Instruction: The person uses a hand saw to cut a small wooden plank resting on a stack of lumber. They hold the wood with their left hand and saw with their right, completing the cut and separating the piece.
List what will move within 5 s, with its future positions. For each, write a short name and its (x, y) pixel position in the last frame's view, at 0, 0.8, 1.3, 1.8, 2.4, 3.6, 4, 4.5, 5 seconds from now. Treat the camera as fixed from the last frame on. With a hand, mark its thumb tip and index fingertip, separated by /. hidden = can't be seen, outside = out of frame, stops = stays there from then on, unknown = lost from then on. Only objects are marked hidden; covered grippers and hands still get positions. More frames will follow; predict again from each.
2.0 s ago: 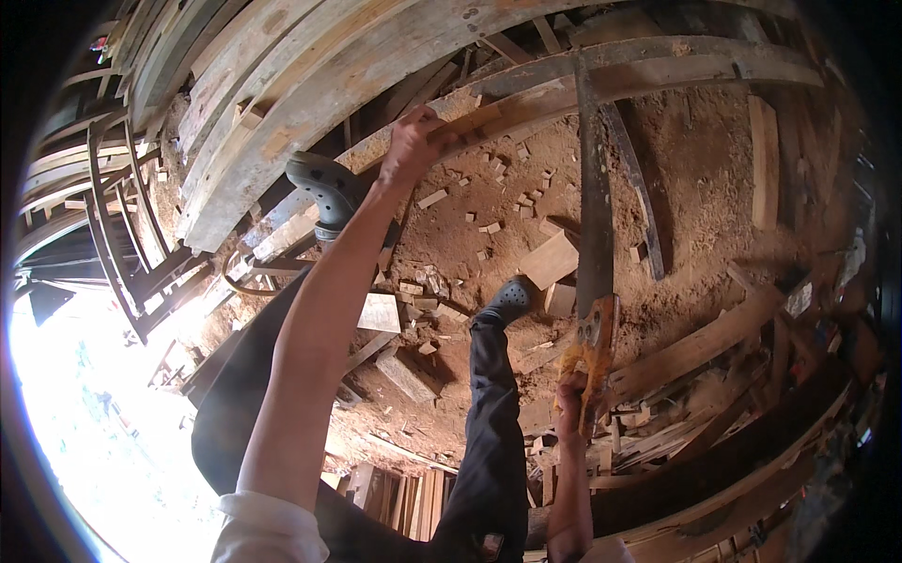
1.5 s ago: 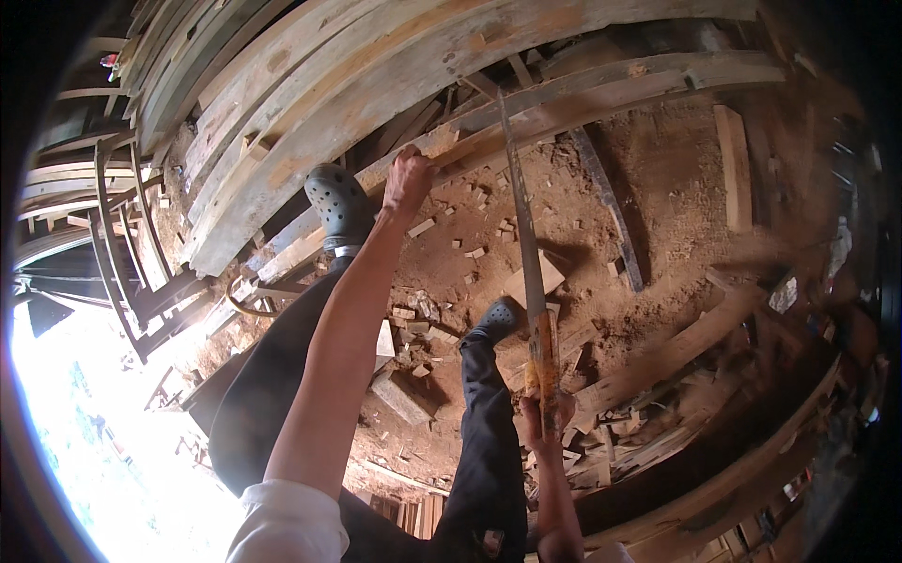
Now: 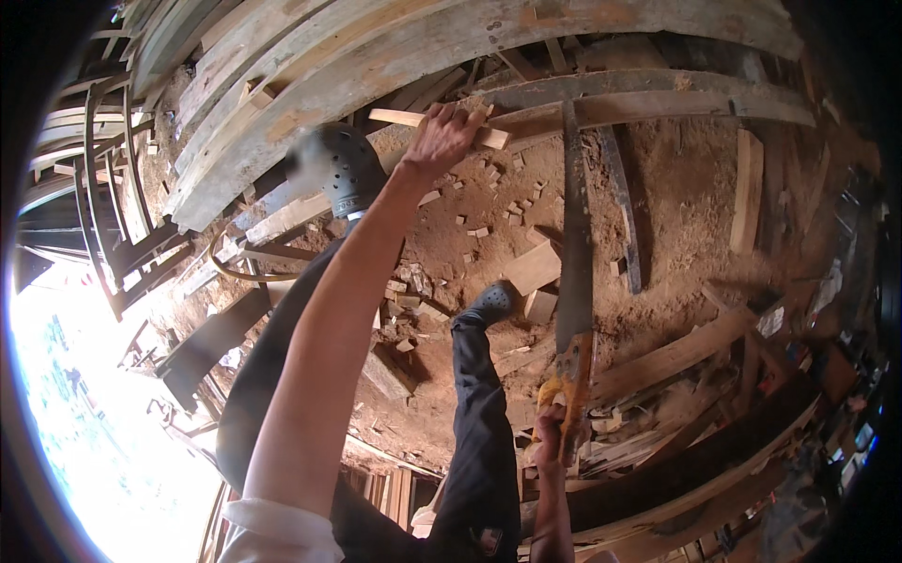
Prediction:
hand saw with orange handle: (575, 281) (575, 297) (574, 288) (533, 269) (567, 274) (567, 276) (539, 253) (533, 245) (543, 243)
small wooden plank: (438, 128) (478, 137) (475, 135) (460, 145) (469, 121) (468, 138) (448, 142) (417, 163) (414, 165)
left hand: (469, 134)/(480, 113) (454, 149)/(462, 134) (451, 151)/(459, 133) (462, 161)/(454, 144) (462, 131)/(464, 121) (452, 144)/(462, 136) (454, 144)/(462, 120) (455, 122)/(444, 135) (461, 125)/(453, 129)
right hand: (542, 420)/(546, 422) (549, 429)/(551, 438) (550, 436)/(562, 429) (535, 415)/(545, 410) (560, 424)/(577, 414) (556, 426)/(575, 416) (539, 403)/(548, 413) (537, 386)/(546, 388) (551, 390)/(559, 388)

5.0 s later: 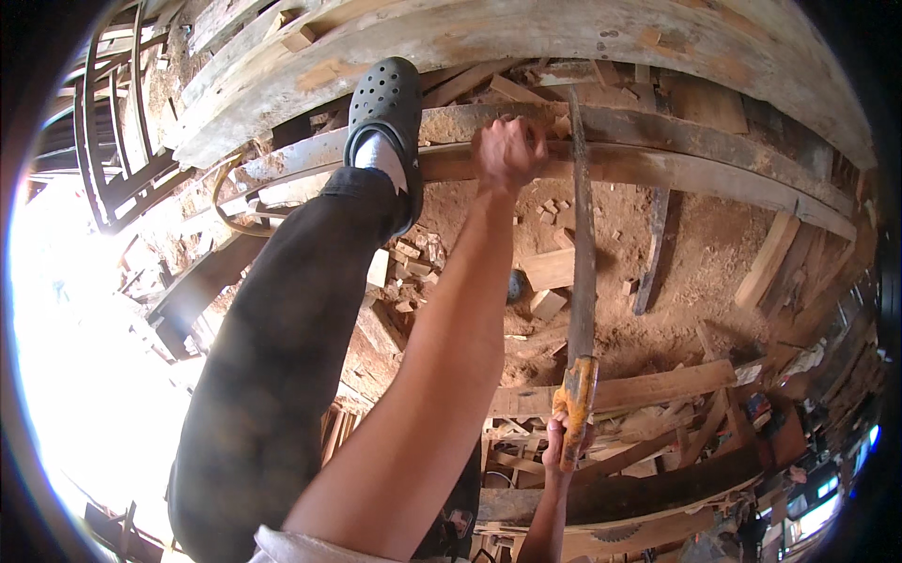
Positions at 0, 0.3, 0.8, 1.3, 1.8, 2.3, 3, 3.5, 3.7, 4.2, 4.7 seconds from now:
hand saw with orange handle: (584, 281) (586, 285) (585, 286) (611, 295) (588, 306) (589, 280) (579, 263) (576, 279) stops
left hand: (538, 133)/(526, 131) (537, 135)/(527, 137) (537, 136)/(525, 134) (537, 132)/(523, 133) (534, 131)/(521, 127) (557, 155)/(538, 134) (568, 163)/(532, 131) (568, 164)/(527, 131) (569, 162)/(532, 127) (570, 165)/(540, 129) (567, 163)/(543, 122)
right hand: (553, 422)/(561, 423) (553, 435)/(562, 435) (555, 439)/(565, 440) (586, 445)/(599, 442) (549, 457)/(559, 453) (557, 417)/(571, 418) (549, 387)/(559, 387) (545, 402)/(551, 405) (545, 404)/(551, 408) (544, 411)/(552, 412) (542, 417)/(550, 420)

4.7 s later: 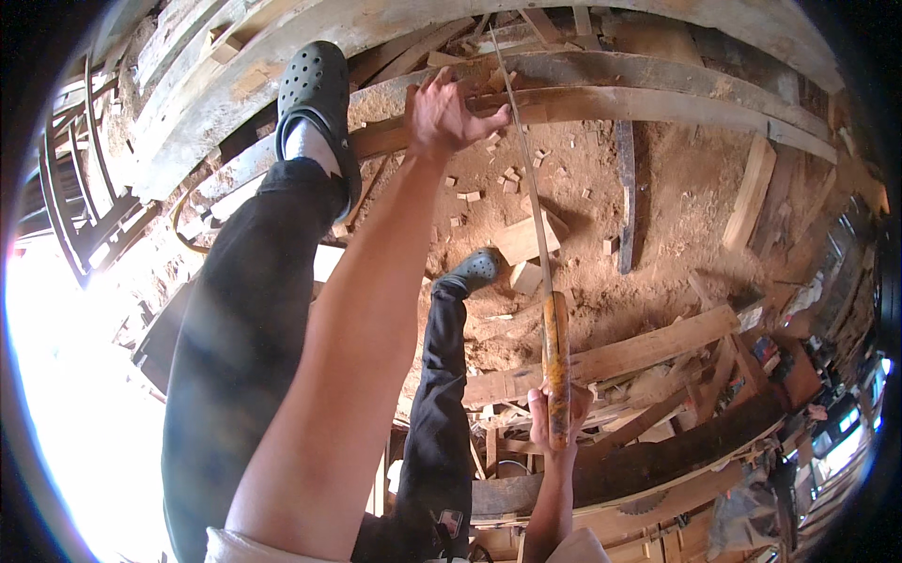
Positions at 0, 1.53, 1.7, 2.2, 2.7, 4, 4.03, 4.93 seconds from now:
hand saw with orange handle: (538, 235) (566, 216) (554, 213) (543, 201) (541, 194) (547, 252) (546, 254) (550, 263)
left hand: (509, 115)/(479, 81) (502, 117)/(479, 85) (501, 115)/(481, 85) (496, 109)/(465, 78) (496, 109)/(467, 79) (490, 115)/(462, 89) (488, 111)/(462, 88) (462, 81)/(455, 89)
right hand: (532, 392)/(541, 394) (552, 385)/(563, 385) (545, 373)/(553, 374) (540, 349)/(547, 356) (537, 344)/(547, 343) (532, 415)/(540, 417) (530, 418)/(539, 420) (544, 429)/(552, 441)

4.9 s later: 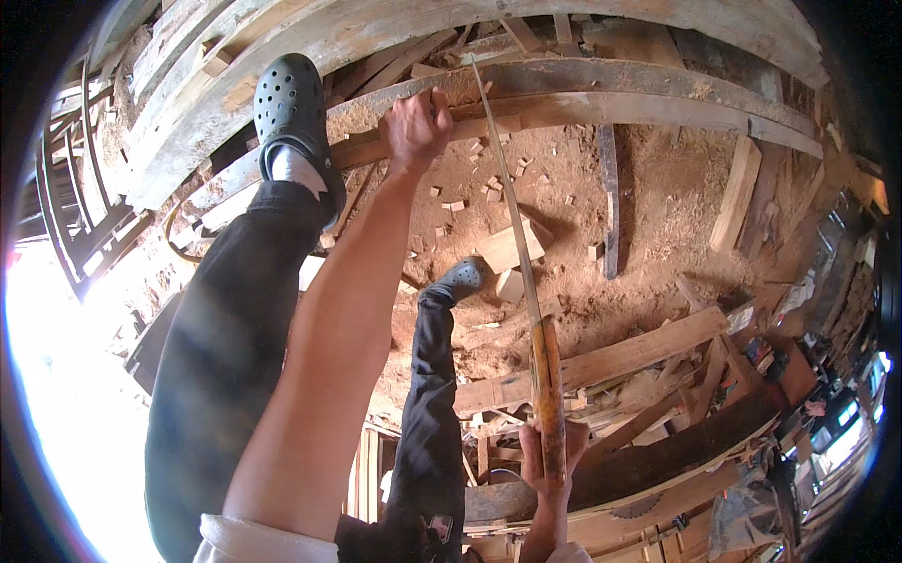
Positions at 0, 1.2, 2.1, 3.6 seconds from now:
hand saw with orange handle: (526, 267) (530, 244) (524, 218) (529, 247)
left hand: (440, 92)/(434, 100) (444, 98)/(441, 108) (447, 100)/(441, 107) (447, 114)/(439, 107)
right hand: (524, 432)/(533, 443) (524, 399)/(534, 400) (520, 376)/(533, 376) (527, 397)/(538, 399)

